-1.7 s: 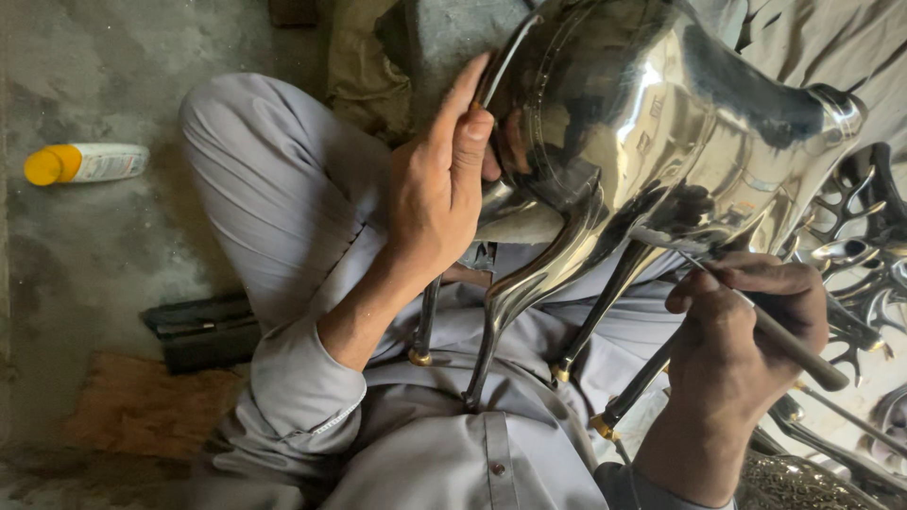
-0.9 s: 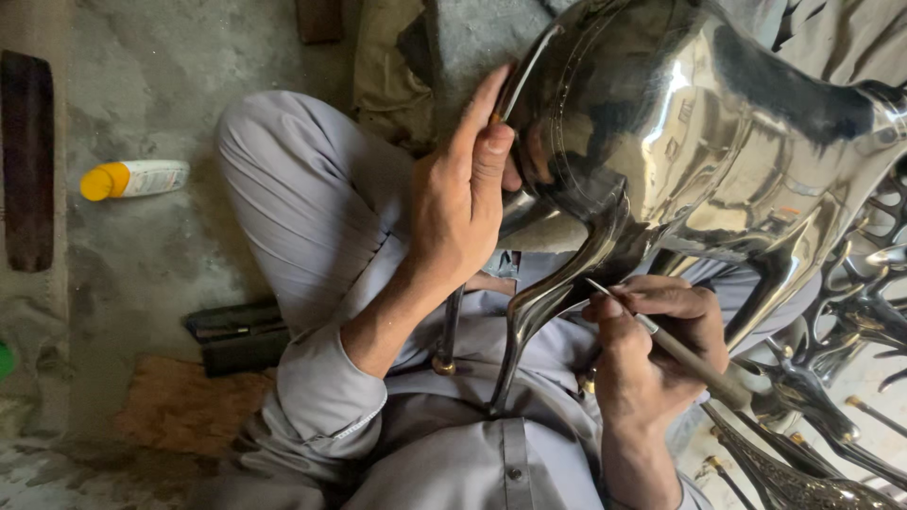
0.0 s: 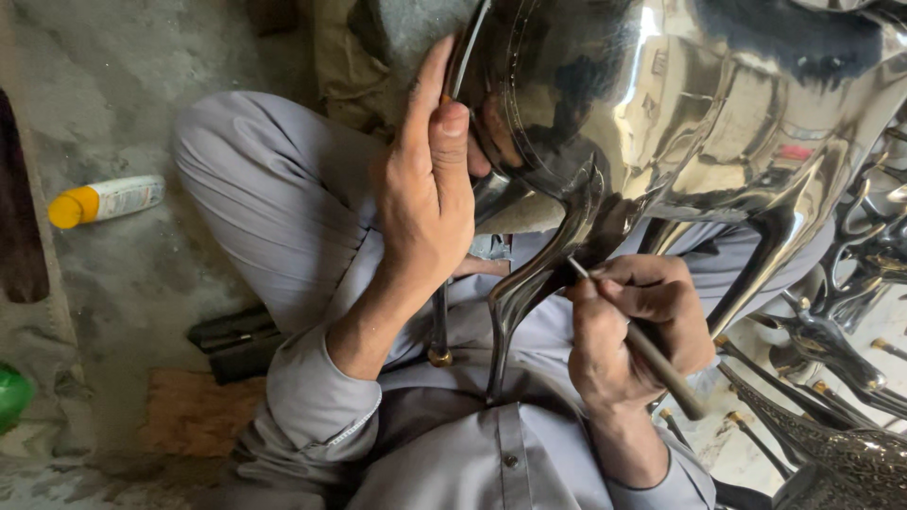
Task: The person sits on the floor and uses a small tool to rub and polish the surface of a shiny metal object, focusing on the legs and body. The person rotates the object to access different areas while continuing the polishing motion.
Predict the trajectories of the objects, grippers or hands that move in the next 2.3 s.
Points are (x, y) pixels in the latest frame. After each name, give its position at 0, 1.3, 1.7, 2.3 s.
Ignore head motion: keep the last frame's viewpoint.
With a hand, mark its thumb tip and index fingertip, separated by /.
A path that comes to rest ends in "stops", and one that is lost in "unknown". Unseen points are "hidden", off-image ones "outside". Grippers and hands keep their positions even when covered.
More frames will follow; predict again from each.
shiny metal deer figurine body: (687, 99) outside outside outside
wooden-handled metal burnishing tool: (635, 337) (832, 232) (761, 203) (703, 129)
left hand: (453, 114)/(444, 56) (480, 229)/(457, 210) outside outside
right hand: (599, 278)/(618, 297) (847, 158)/(785, 154) (724, 146)/(723, 106) (634, 117)/(644, 113)

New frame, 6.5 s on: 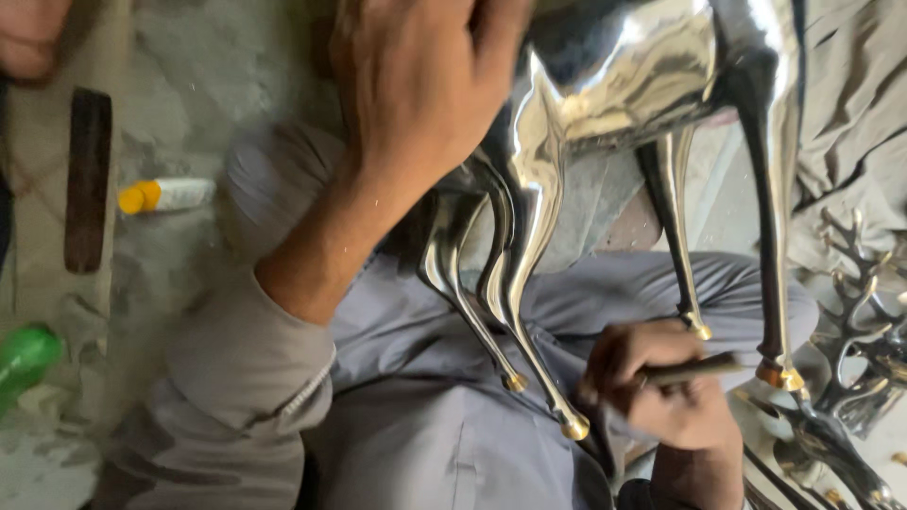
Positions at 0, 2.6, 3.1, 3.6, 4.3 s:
shiny metal deer figurine body: (616, 50) (599, 60) (605, 72) (604, 67) (597, 69)
wooden-handled metal burnishing tool: (673, 373) (614, 350) (622, 349) (612, 309) (600, 327)
left hand: outside/(493, 4) outside/(490, 55) (540, 9)/(496, 77) (557, 7)/(512, 56) (566, 12)/(527, 57)
right hand: (619, 394)/(625, 387) (554, 323)/(565, 324) (561, 341)/(577, 344) (557, 272)/(581, 279) (549, 280)/(569, 292)

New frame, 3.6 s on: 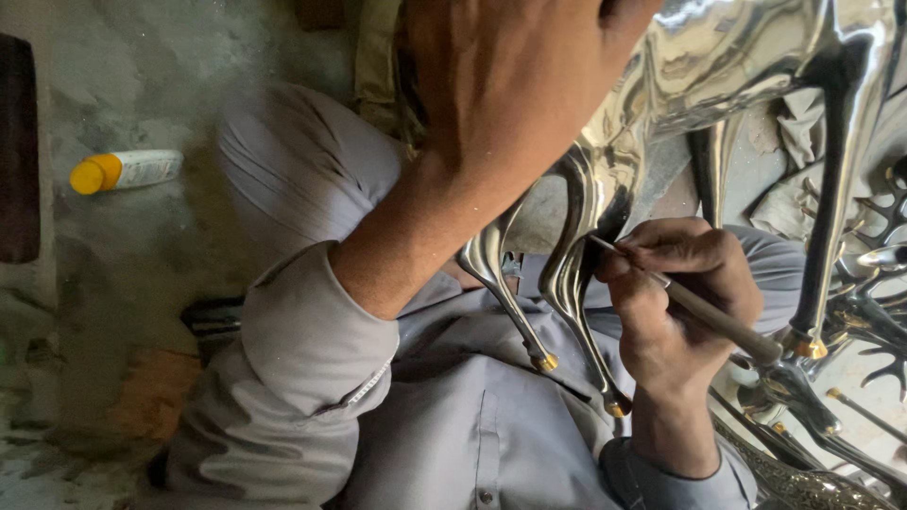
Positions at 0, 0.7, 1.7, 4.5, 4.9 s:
shiny metal deer figurine body: (709, 40) (698, 41) hidden (703, 45) (735, 13)
wooden-handled metal burnishing tool: (686, 297) (678, 317) (679, 344) (708, 306) outside
right hand: (625, 260)/(647, 266) (616, 268)/(639, 281) (601, 324)/(620, 312) (633, 274)/(652, 281) outside

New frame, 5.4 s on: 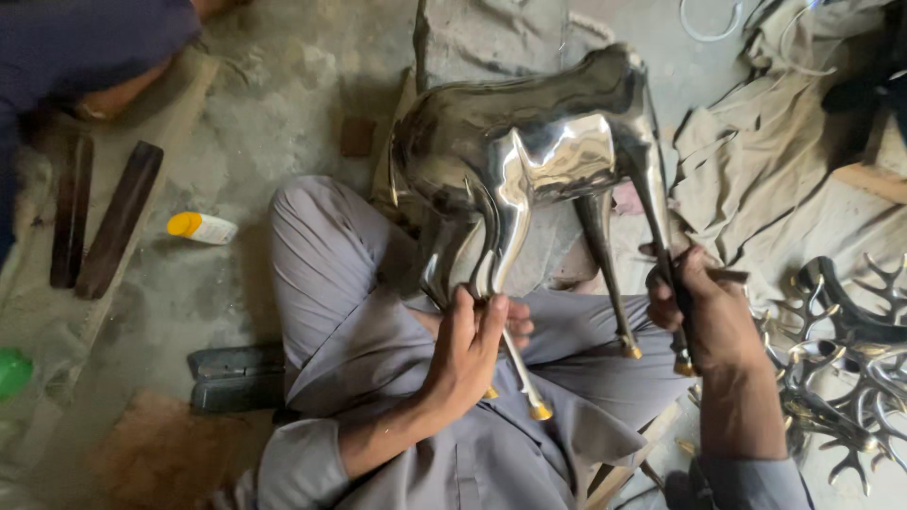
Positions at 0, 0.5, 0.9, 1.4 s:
shiny metal deer figurine body: (539, 130) (562, 218) (568, 212) (542, 205)
wooden-handled metal burnishing tool: (704, 276) (475, 378) (651, 309) (581, 168)
left hand: (497, 299)/(497, 303) (445, 156)/(428, 116) (499, 107)/(465, 65) (499, 104)/(464, 62)
right hand: (692, 248)/(654, 260) (477, 363)/(442, 353) (612, 279)/(603, 265) (533, 172)/(545, 160)

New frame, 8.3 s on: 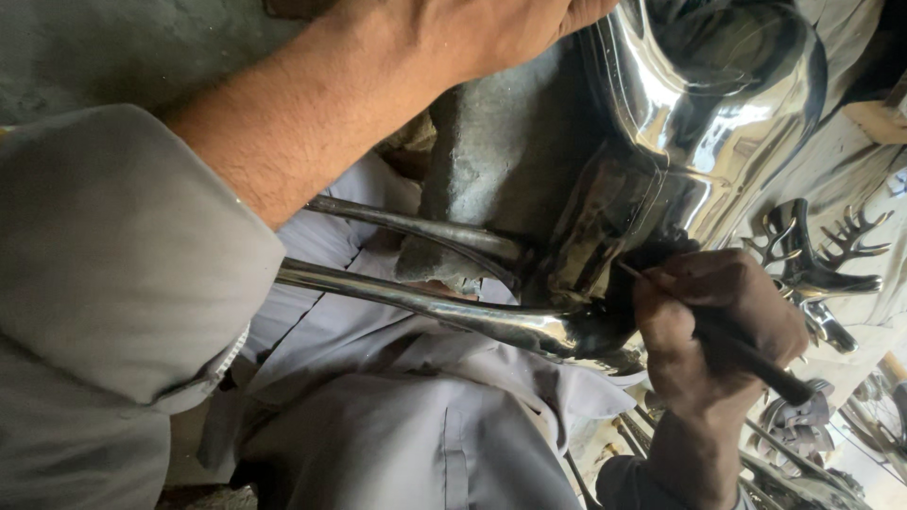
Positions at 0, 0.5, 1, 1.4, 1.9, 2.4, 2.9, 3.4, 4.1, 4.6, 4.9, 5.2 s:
shiny metal deer figurine body: hidden hidden hidden (681, 198) (657, 94) (682, 106) (670, 107) (663, 115) (609, 89) (600, 77) (585, 73) (573, 72)
wooden-handled metal burnishing tool: (716, 333) (696, 361) (786, 382) (731, 329) (875, 234) (795, 276) (810, 250) (820, 286) (752, 342) (722, 323) (710, 323) (694, 315)
right hand: (664, 282)/(665, 294) (636, 313)/(640, 318) (772, 339)/(760, 326) (765, 298)/(727, 268) (876, 182)/(885, 173) (731, 269)/(737, 252) (748, 242)/(739, 243) (763, 263)/(751, 264) (721, 306)/(730, 302) (711, 295)/(716, 296) (706, 289)/(708, 294) (691, 284)/(695, 290)

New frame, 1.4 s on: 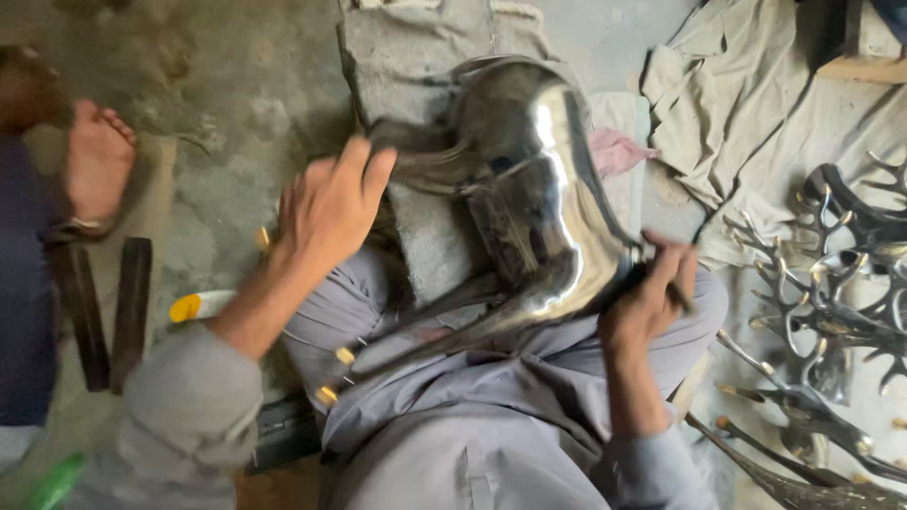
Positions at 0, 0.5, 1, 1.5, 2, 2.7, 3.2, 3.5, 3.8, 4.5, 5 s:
shiny metal deer figurine body: (536, 198) (483, 148) (494, 148) (487, 152) (495, 157) (487, 156) (477, 152) (472, 153) (464, 156) (472, 155) (476, 149)
wooden-handled metal burnishing tool: (669, 286) (703, 167) (616, 216) (612, 195) (623, 214) (682, 290) (636, 279) (636, 284) (623, 283) (628, 286) (627, 295)
left hand: (390, 157)/(365, 161) (360, 277)/(353, 263) (360, 279)/(363, 264) (359, 275)/(361, 272) (357, 275)/(358, 281) (357, 292)/(361, 290) (371, 265)/(355, 236) (363, 269)/(349, 241) (365, 266)/(350, 240) (368, 267)/(355, 244) (369, 264)/(358, 239)
right hand: (674, 249)/(644, 238) (672, 135)/(676, 127) (571, 228)/(575, 216) (566, 206)/(580, 211) (579, 215)/(584, 220) (642, 268)/(651, 263) (611, 259)/(620, 259) (616, 258)/(624, 262) (606, 259)/(614, 263) (602, 264)/(612, 266) (594, 276)/(610, 275)

